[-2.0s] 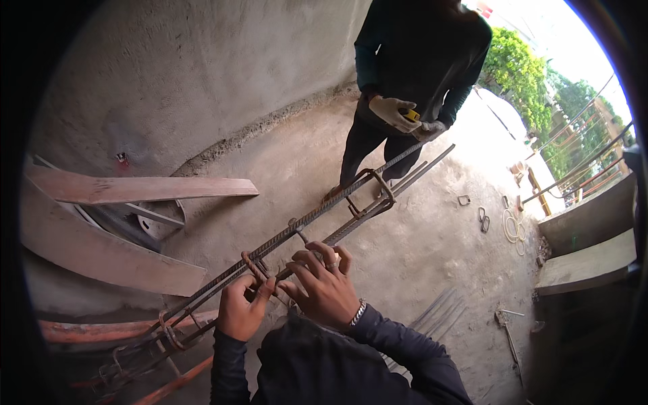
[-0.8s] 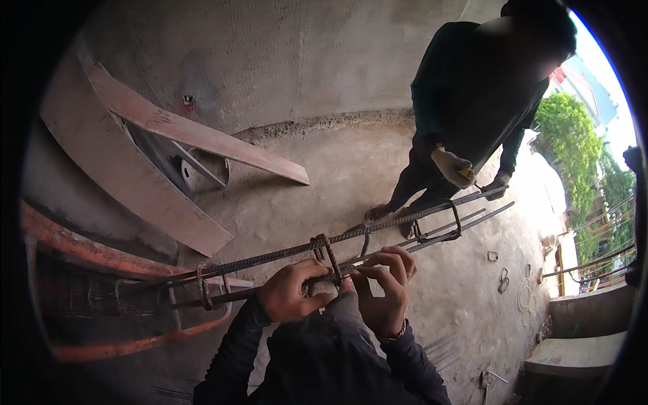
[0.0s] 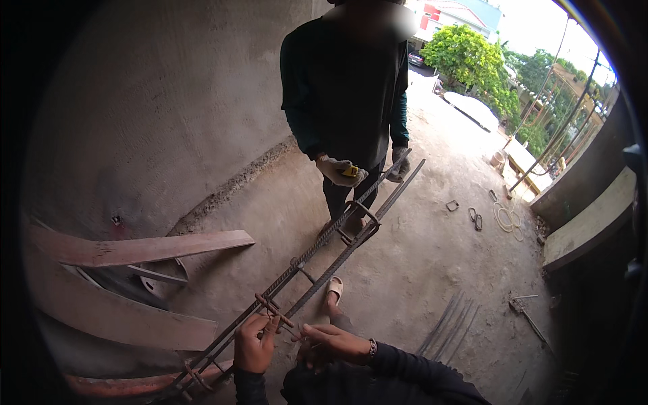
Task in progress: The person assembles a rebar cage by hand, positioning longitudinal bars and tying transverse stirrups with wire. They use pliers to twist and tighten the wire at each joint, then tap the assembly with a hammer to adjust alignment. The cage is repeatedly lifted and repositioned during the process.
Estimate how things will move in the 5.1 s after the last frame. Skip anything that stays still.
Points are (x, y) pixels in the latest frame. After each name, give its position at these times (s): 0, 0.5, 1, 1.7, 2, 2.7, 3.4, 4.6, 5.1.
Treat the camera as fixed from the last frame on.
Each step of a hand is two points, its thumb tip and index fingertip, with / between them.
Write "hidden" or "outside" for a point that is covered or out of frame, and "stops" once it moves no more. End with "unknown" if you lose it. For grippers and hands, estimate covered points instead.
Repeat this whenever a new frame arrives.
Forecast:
long rebar cage: (294, 289) (289, 285) (292, 287) (293, 297) (291, 295) (271, 323) (231, 345) (203, 348) (203, 348)
left hand: (280, 320)/(275, 323) (267, 313)/(269, 322) (265, 320)/(259, 318) (263, 331)/(253, 326) (263, 357)/(263, 362) (305, 318)/(282, 331) (294, 317)/(282, 326) (335, 370)/(332, 377) (355, 360)/(353, 364)
right hand: (304, 328)/(296, 343) (303, 345)/(289, 341) (305, 341)/(290, 345) (326, 355)/(319, 356) (349, 355)/(344, 357) (408, 343)/(405, 345) (417, 308)/(415, 310) stops

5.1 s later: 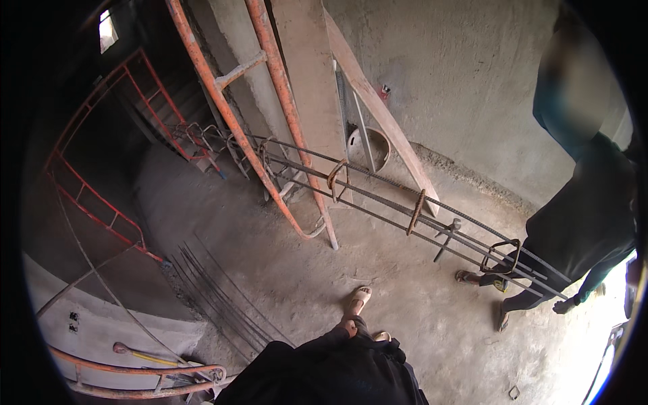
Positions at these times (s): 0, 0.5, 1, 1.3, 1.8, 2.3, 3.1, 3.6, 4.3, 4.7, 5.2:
thin tie wire: hidden hidden hidden hidden hidden hidden hidden (387, 317) hidden hidden (194, 168)
left hand: (358, 329)/(353, 329) (340, 342)/(334, 343) (345, 346)/(341, 344) (346, 338)/(343, 339) (338, 335)/(332, 334) (353, 321)/(349, 324) (343, 331)/(336, 332) (318, 316)/(315, 321) (221, 262)/(234, 268) (204, 238)/(211, 244) (199, 151)/(198, 159)
right hand: (417, 377)/(414, 378) (426, 344)/(425, 345) (430, 338)/(429, 339) (428, 341)/(427, 342) (423, 356)/(422, 358) (425, 345)/(425, 347) (421, 350)/(422, 351) (394, 326)/(396, 326) (232, 276)/(231, 275) (221, 249)/(223, 247) (211, 181)/(213, 181)

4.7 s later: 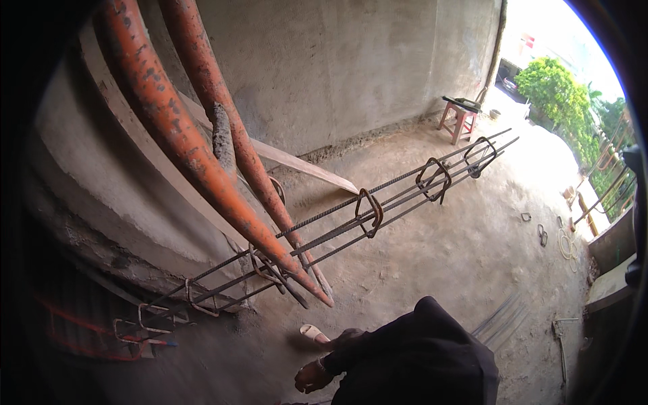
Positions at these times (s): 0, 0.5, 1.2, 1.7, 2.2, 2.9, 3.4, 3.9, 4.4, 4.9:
thin tie wire: hidden (192, 370) (171, 273) (180, 272) (180, 271) (182, 272) (182, 273) (181, 272) (182, 276) (183, 279)
long rebar cage: (314, 243) (314, 243) (282, 317) (301, 326) (309, 327) (298, 328) (292, 332) (294, 331) (282, 331) (319, 289)
left hand: outside/(282, 404) (171, 347)/(180, 356) (175, 295)/(170, 295) (181, 306)/(175, 304) (181, 307)/(176, 302) (184, 310)/(177, 303) (182, 309)/(176, 306) stops
right hand: (308, 394)/(303, 391) (228, 359)/(228, 358) (198, 273)/(199, 269) (199, 284)/(196, 274) (201, 284)/(193, 274) (200, 286)/(197, 280) (196, 286)/(197, 274) (199, 282)/(197, 277) (193, 282)/(193, 278) (195, 276)/(199, 282)

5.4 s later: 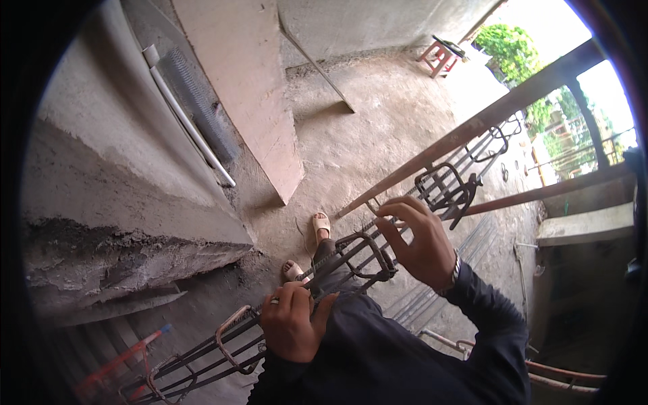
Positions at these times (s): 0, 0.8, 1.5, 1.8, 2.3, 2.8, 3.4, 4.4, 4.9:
thin tie wire: (308, 248) (311, 250) (314, 252) (313, 239) (315, 240) (318, 236) (310, 233) (315, 233) (315, 236)
long rebar cage: (344, 268) (407, 221) (342, 277) (332, 280) (330, 283) (329, 282) (328, 279) (333, 277) (331, 282)
left hand: (334, 295)/(306, 304) (321, 292)/(287, 299) (332, 296)/(304, 308) (338, 298)/(310, 305) (338, 296)/(311, 302) (339, 298)/(316, 303) (339, 301)/(315, 300) (343, 296)/(318, 290) (339, 296)/(318, 292)
right hand: (378, 226)/(382, 215) (337, 248)/(348, 234) (356, 230)/(357, 239) (375, 254)/(371, 234) (372, 239)/(369, 229) (370, 227)/(374, 224) (362, 234)/(365, 216) (378, 232)/(382, 234) (392, 251)/(376, 238)

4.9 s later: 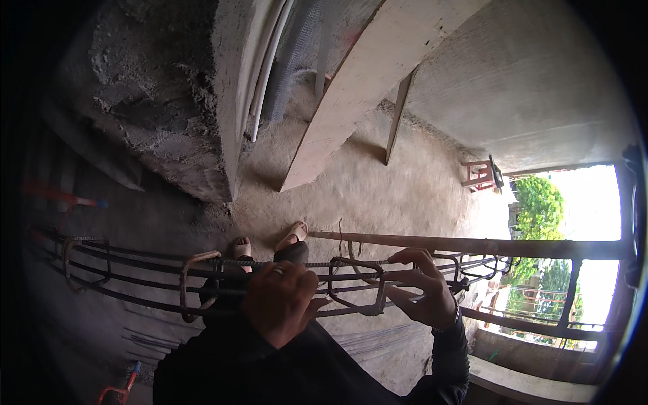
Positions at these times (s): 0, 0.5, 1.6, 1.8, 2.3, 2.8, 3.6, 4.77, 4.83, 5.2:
thin tie wire: (339, 241) (339, 243) hidden hidden hidden hidden hidden (457, 359) (461, 352) (494, 327)
long rebar cage: (324, 287) (318, 285) (308, 283) (311, 281) (307, 280) (312, 281) (362, 269) (450, 259) stops
rectangular steel stirrup: (356, 286) (357, 286) (320, 282) (322, 280) (326, 281) (335, 286) (362, 288) (362, 288) (362, 288) hidden
left hand: (321, 303)/(307, 288) (325, 303)/(300, 291) (302, 288)/(282, 293) (305, 286)/(284, 289) (305, 291)/(285, 293) (307, 293)/(288, 293) (299, 274)/(288, 276) (455, 362)/(445, 359) (460, 357)/(453, 355) (492, 331)/(485, 331)
right hand: (387, 294)/(386, 276) (386, 264)/(390, 259) (324, 280)/(327, 279) (333, 276)/(337, 269) (327, 263)/(331, 264) (335, 283)/(332, 277) (401, 294)/(428, 280) (424, 387)/(420, 386) (427, 383)/(423, 382) (455, 351)/(452, 350)

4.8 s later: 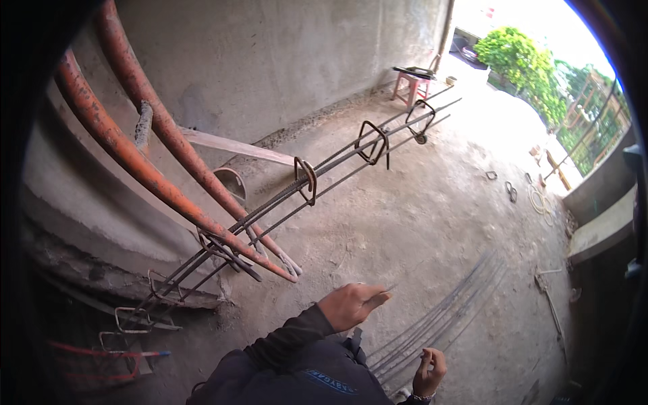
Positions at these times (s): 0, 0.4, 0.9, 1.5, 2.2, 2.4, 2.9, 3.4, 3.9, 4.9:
thin tie wire: (388, 289) (452, 203) (365, 156) (435, 212) hidden hidden hidden hidden (377, 166) hidden
long rebar cage: (258, 223) (258, 223) (258, 223) (258, 223) (258, 223) (258, 223) (258, 223) (258, 223) (258, 223) (280, 201)
left hand: (383, 298)/(379, 300) (447, 214)/(445, 221) (394, 168)/(380, 180) (428, 203)/(406, 200) (237, 294)/(231, 296) (223, 279)/(218, 283) (219, 283)/(221, 290) (357, 244)/(369, 259) (408, 186)/(403, 184) (377, 134)/(364, 154)
right hand: (428, 350)/(426, 351) (452, 277)/(450, 279) (451, 166)/(452, 166) (445, 151)/(444, 147) (388, 214)/(389, 214) (404, 241)/(406, 242) (435, 272)/(435, 270) (398, 199)/(392, 196) (392, 159)/(387, 155) (437, 109)/(433, 121)

